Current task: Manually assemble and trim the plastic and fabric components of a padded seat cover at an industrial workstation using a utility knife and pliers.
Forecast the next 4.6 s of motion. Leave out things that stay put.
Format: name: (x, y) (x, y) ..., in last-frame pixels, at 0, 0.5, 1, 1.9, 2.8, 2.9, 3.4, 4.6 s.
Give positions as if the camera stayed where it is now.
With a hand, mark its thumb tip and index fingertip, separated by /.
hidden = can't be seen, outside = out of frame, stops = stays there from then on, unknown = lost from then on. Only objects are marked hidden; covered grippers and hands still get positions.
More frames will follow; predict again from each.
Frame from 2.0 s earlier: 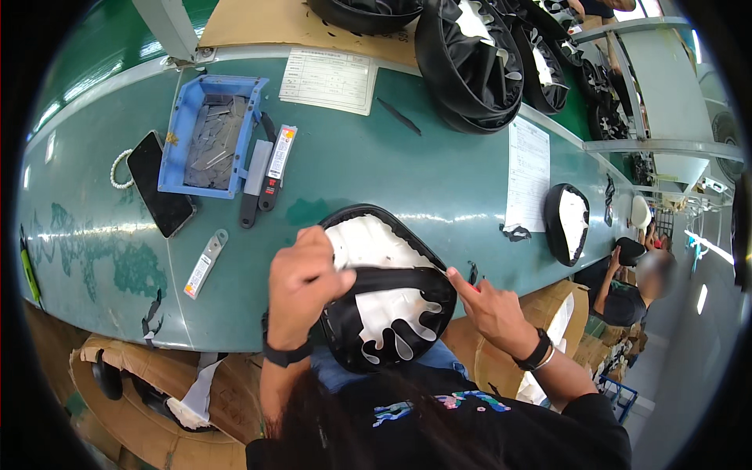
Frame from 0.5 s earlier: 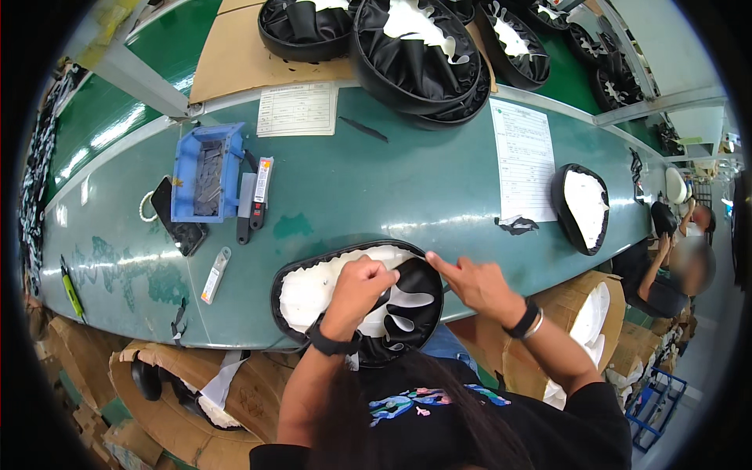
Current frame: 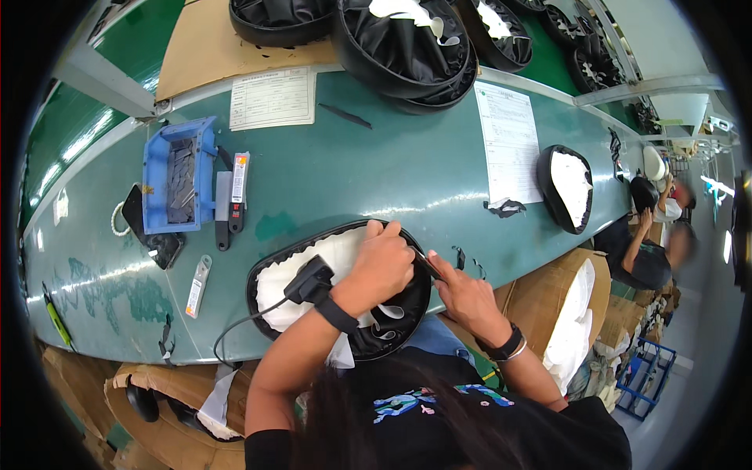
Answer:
black padded seat with white plastic base: (338, 294) (348, 287) (362, 302) (369, 291) (366, 292) (368, 289) (378, 268) hidden
black and white fabric strip: (385, 315) (365, 283) (378, 282) (375, 272) (369, 267) (372, 262) (223, 315) hidden
red utility knife: (432, 268) (427, 273) (395, 230) (432, 248) (423, 255) (428, 251) (440, 311) (304, 341)
left hand: (413, 259)/(399, 261) (343, 241)/(320, 247) (366, 260)/(348, 269) (364, 240)/(347, 238) (342, 256)/(323, 254) (342, 254)/(326, 255) (138, 308)/(145, 299) (307, 347)/(312, 333)
right hand: (439, 286)/(435, 252) (436, 288)/(425, 258) (411, 234)/(376, 223) (442, 269)/(428, 230) (438, 279)/(424, 237) (441, 275)/(421, 235) (438, 328)/(451, 295) (302, 288)/(292, 269)

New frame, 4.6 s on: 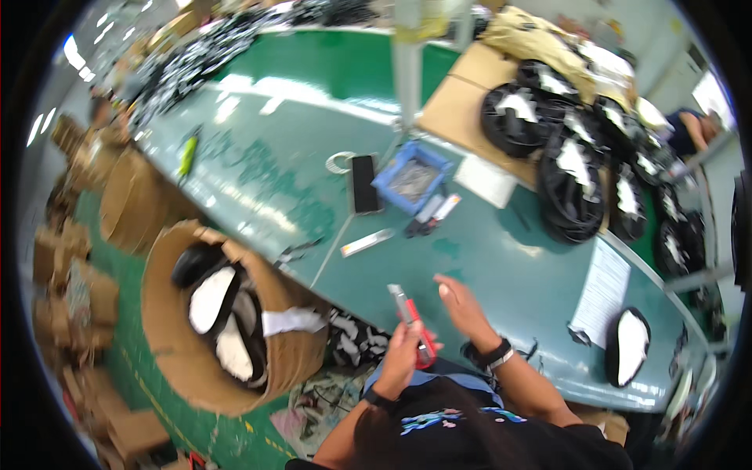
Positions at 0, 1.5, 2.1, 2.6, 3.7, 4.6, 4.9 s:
red utility knife: (412, 323) (330, 351) (344, 424) (331, 412) (386, 419) (362, 416) (359, 404)
left hand: (414, 326)/(420, 324) (331, 343)/(335, 347) (341, 417)/(345, 420) (335, 409)/(336, 410) (390, 418)/(391, 420) (366, 413)/(367, 416) (362, 402)/(363, 405)
right hand: (443, 289)/(440, 279) (560, 242)/(560, 237) (445, 300)/(438, 279) (463, 325)/(469, 302) (461, 326)/(475, 308) (472, 353)/(474, 329) (472, 354)/(476, 329)

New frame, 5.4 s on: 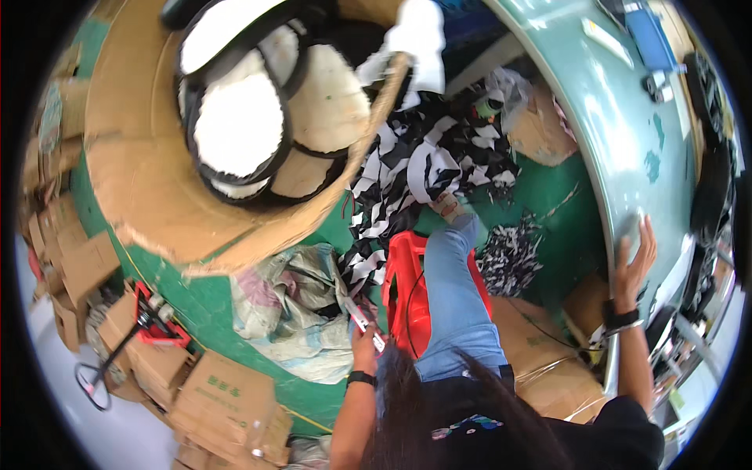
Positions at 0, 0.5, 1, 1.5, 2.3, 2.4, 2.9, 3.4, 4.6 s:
red utility knife: (364, 322) (347, 357) (333, 354) (314, 349) (686, 349) (701, 341) (734, 278) hidden (655, 156)
red-handled pliers: (348, 204) (348, 204) (363, 190) (314, 309) (654, 325) (672, 318) (725, 296) hidden (682, 133)
left hand: (374, 321)/(372, 323) (352, 354)/(351, 353) (385, 334)/(385, 330) (336, 352)/(338, 346) (642, 338)/(634, 294) (665, 322)/(657, 280) (693, 286)/(666, 269) (700, 254)/(663, 226) (630, 150)/(612, 159)
right hand: (622, 244)/(633, 223) (355, 225)/(356, 222) (361, 194)/(369, 187) (328, 316)/(341, 308) (612, 360)/(630, 302) (637, 344)/(640, 305) (686, 308)/(690, 288) (685, 300)/(694, 289) (637, 136)/(639, 135)

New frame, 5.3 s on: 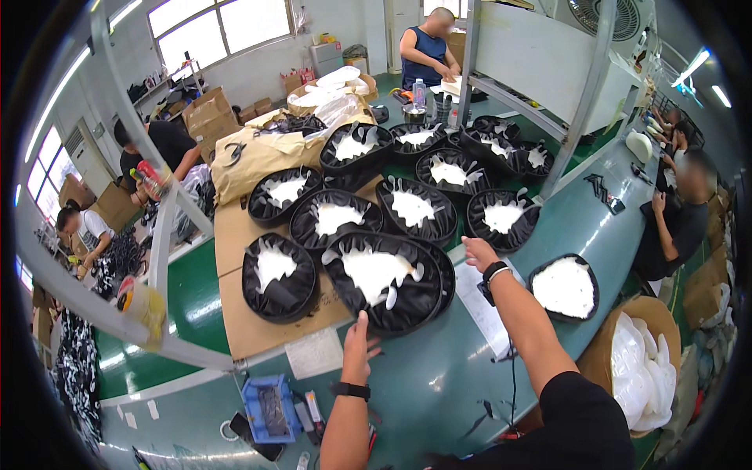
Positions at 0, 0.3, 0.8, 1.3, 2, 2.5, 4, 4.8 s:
stack of black padded seats: (385, 278) (379, 295) (409, 277) (400, 323) outside (468, 430) hidden hidden
stack of black padded seats: (416, 211) (408, 212) (498, 201) (490, 243) outside (529, 398) hidden hidden
black padded seat with white center: (452, 174) (452, 174) (452, 174) (452, 174) (452, 174) (452, 174) (452, 174) (458, 215)
pair of black padded seats: (499, 149) (499, 149) (499, 149) (499, 149) (499, 149) (499, 149) (499, 149) (518, 224)
left hand: (363, 316)/(368, 322) (369, 333)/(365, 325) (376, 305)/(379, 313) (372, 353)/(374, 357) outside (449, 439)/(445, 443) (431, 229)/(425, 243) (423, 257)/(412, 243)
right hand: (466, 236)/(471, 240) (445, 224)/(444, 228) (521, 225)/(517, 232) (514, 265)/(506, 266) outside (507, 423)/(517, 416) (533, 182)/(542, 191) (550, 256)/(544, 242)

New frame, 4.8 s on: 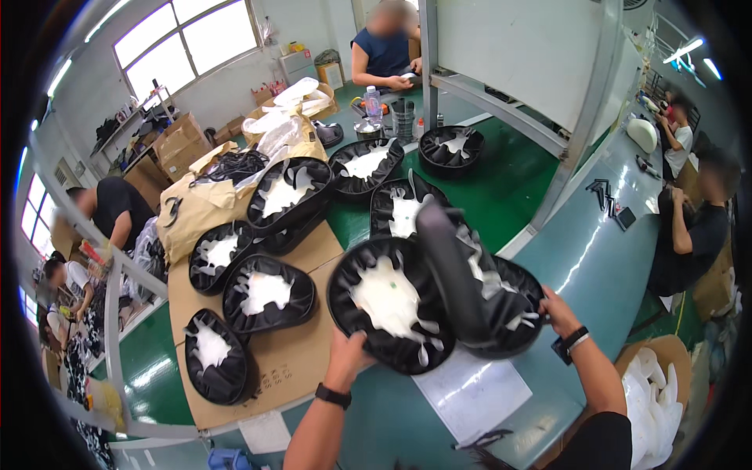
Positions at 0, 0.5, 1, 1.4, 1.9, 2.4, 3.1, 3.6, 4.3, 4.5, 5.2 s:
red utility knife: outside outside outside outside outside outside outside outside outside outside (326, 273)
black padded seat with white center: (390, 303) outside hidden hidden hidden hidden hidden hidden hidden hidden hidden
pair of black padded seats: (488, 294) (586, 465) hidden hidden hidden hidden hidden hidden hidden hidden hidden
black padded seat with white center: (405, 211) (405, 211) (405, 211) (405, 211) (388, 199) (390, 177) outside outside hidden hidden hidden
black padded seat with white center: (451, 149) (451, 149) (451, 149) (451, 149) (436, 153) (441, 175) (606, 452) hidden hidden hidden hidden
black padded seat with white center: (365, 166) (365, 166) (365, 166) (365, 166) (365, 166) (358, 174) outside hidden hidden hidden hidden
left hand: (362, 338)/(351, 317) outside/(474, 463) (464, 457)/(463, 440) (349, 294)/(330, 290) (358, 209)/(361, 219) (365, 198)/(376, 199) outside outside outside outside outside
right hand: (538, 308)/(531, 287) (605, 469)/(607, 455) (552, 453)/(545, 445) (460, 187)/(482, 176) (452, 175)/(450, 178) (473, 197)/(470, 202) outside outside outside outside (317, 280)/(324, 275)

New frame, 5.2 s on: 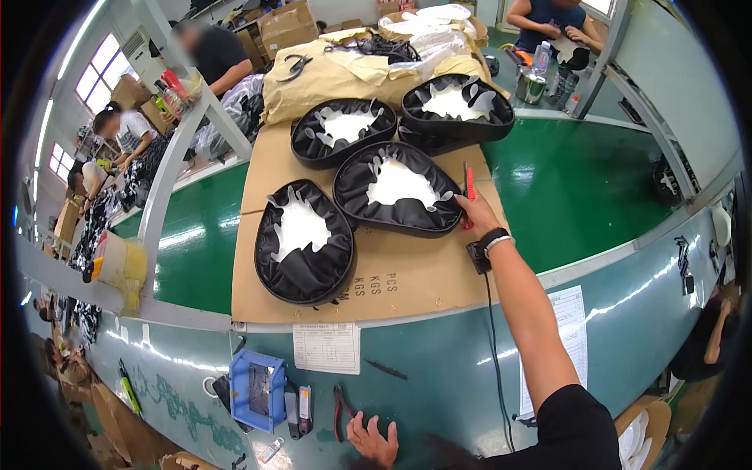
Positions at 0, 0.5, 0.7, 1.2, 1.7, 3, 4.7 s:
red utility knife: (469, 195) (501, 399) (465, 416) (445, 418) (445, 422) (465, 440) (452, 440)
black padded seat with white center: (399, 188) (406, 460) outside outside outside outside outside
left hand: (391, 422)/(372, 416) (339, 462)/(340, 444) outside (390, 465)/(386, 466) outside outside outside
right hand: (454, 198)/(460, 196) (476, 445)/(483, 424) outside/(438, 454) outside/(421, 461) outside outside outside

